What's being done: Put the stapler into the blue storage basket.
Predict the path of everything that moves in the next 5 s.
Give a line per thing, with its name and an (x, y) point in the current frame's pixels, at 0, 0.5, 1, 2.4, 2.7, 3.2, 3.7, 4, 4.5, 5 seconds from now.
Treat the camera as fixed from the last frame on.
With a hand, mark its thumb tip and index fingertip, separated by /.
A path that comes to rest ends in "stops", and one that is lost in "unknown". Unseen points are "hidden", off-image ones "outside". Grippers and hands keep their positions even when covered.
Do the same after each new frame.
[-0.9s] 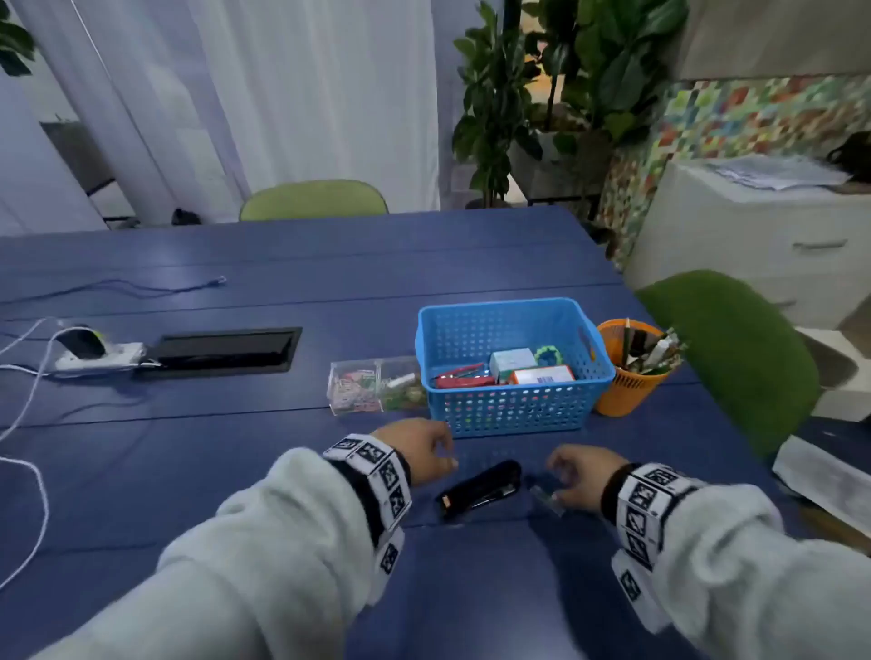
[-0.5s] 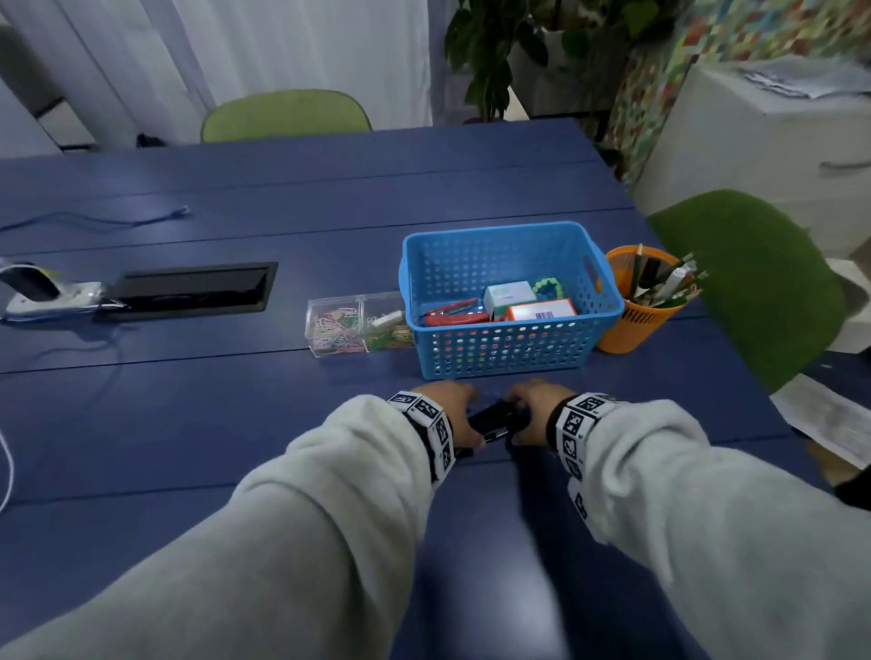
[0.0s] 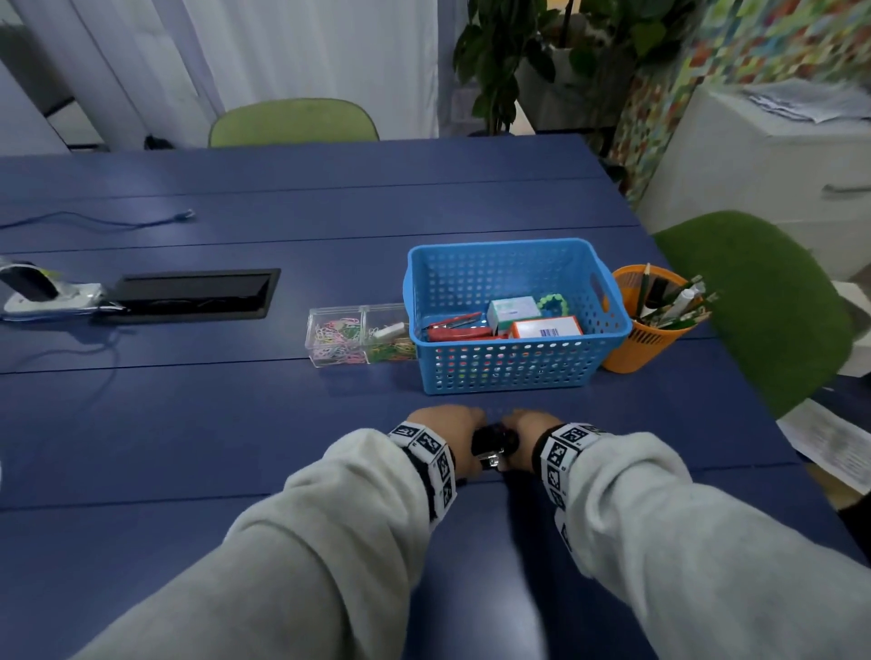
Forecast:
black stapler: (494, 444) (462, 448) (460, 450) (469, 453) (464, 456) (463, 456) (454, 450) (454, 445) (495, 437) (508, 447)
left hand: (477, 459)/(483, 437) (417, 437)/(410, 421) (393, 460)/(401, 436) (441, 462)/(461, 439) (439, 462)/(461, 439) (439, 462)/(461, 441) (395, 463)/(395, 436) (411, 441)/(413, 419) (490, 456)/(485, 424) (488, 466)/(491, 437)
right hand: (502, 463)/(500, 442) (517, 464)/(523, 450) (516, 463)/(521, 446) (504, 446)/(503, 442) (499, 451)/(500, 451) (496, 455)/(499, 450) (504, 456)/(508, 445) (505, 458)/(508, 451) (509, 463)/(513, 443) (506, 467)/(508, 434)

